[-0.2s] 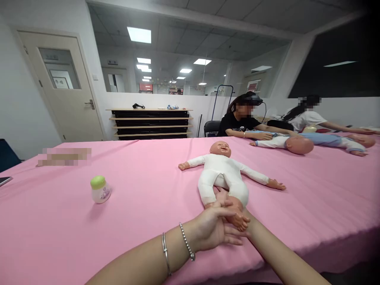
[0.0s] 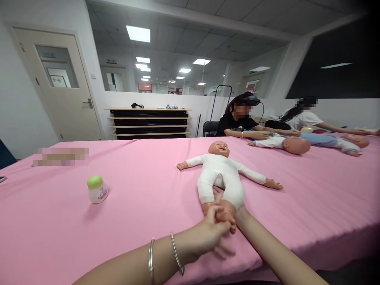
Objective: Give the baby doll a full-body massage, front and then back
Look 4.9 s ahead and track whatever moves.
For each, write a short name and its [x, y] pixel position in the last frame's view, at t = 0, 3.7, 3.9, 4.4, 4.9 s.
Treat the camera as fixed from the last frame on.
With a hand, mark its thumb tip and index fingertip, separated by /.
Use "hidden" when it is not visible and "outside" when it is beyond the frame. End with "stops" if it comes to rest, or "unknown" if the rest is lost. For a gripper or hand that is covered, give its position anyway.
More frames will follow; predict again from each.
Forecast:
baby doll in white bodysuit: [220, 169] [153, 182] [155, 182] [160, 186] [160, 186]
left hand: [232, 216]/[226, 209] [147, 241]/[139, 280] [142, 191]/[137, 210] [156, 143]/[153, 140] [158, 146]/[157, 142]

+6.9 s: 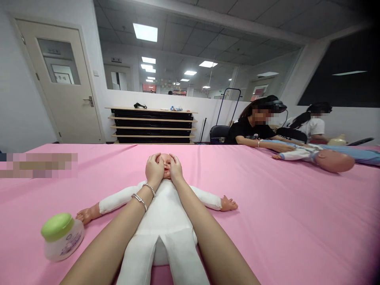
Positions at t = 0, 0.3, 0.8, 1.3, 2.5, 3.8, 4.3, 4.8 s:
left hand: [160, 157]/[161, 154] [162, 159]/[161, 154] [162, 158]/[161, 153] [162, 158]/[161, 154] [165, 172]/[158, 158] [148, 158]/[152, 153] unknown
right hand: [170, 158]/[168, 154] [167, 159]/[168, 154] [166, 159]/[168, 154] [167, 158]/[168, 154] [166, 171]/[174, 156] [177, 163]/[174, 159] [178, 164]/[178, 162] [177, 166]/[175, 164]

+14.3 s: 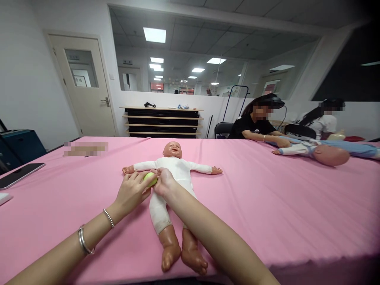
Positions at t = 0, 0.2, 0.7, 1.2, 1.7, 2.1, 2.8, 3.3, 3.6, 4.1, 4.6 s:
small lotion jar with green lid: [148, 182] [129, 181] [117, 178] stops
left hand: [148, 184]/[156, 174] [134, 176]/[127, 164] [171, 193]/[172, 173] [170, 168]/[171, 162] [168, 176]/[172, 172] [164, 172]/[166, 167] [165, 173]/[168, 169] [167, 177]/[170, 169] [167, 176]/[166, 166] [168, 177]/[169, 170] [168, 177]/[171, 170]
right hand: [153, 170]/[155, 167] [167, 172]/[164, 167] [174, 169]/[157, 169] [171, 172]/[166, 163] [175, 177]/[173, 168] [181, 172]/[179, 166] [180, 171]/[175, 169] [175, 179]/[170, 170] [174, 179]/[173, 168] [173, 178]/[171, 174] [173, 177]/[168, 172]

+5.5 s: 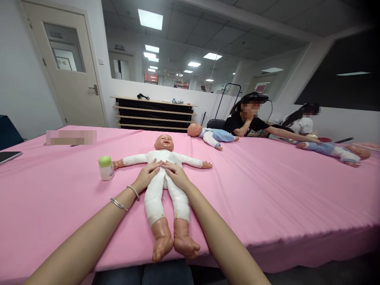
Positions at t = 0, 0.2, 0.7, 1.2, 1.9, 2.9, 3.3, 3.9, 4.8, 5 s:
right hand: [166, 169]/[158, 166] [167, 169]/[164, 161] [168, 168]/[164, 161] [168, 168]/[164, 162] [168, 168]/[163, 161] [167, 169]/[165, 161] [168, 169]/[162, 163] [169, 168]/[165, 160] stops

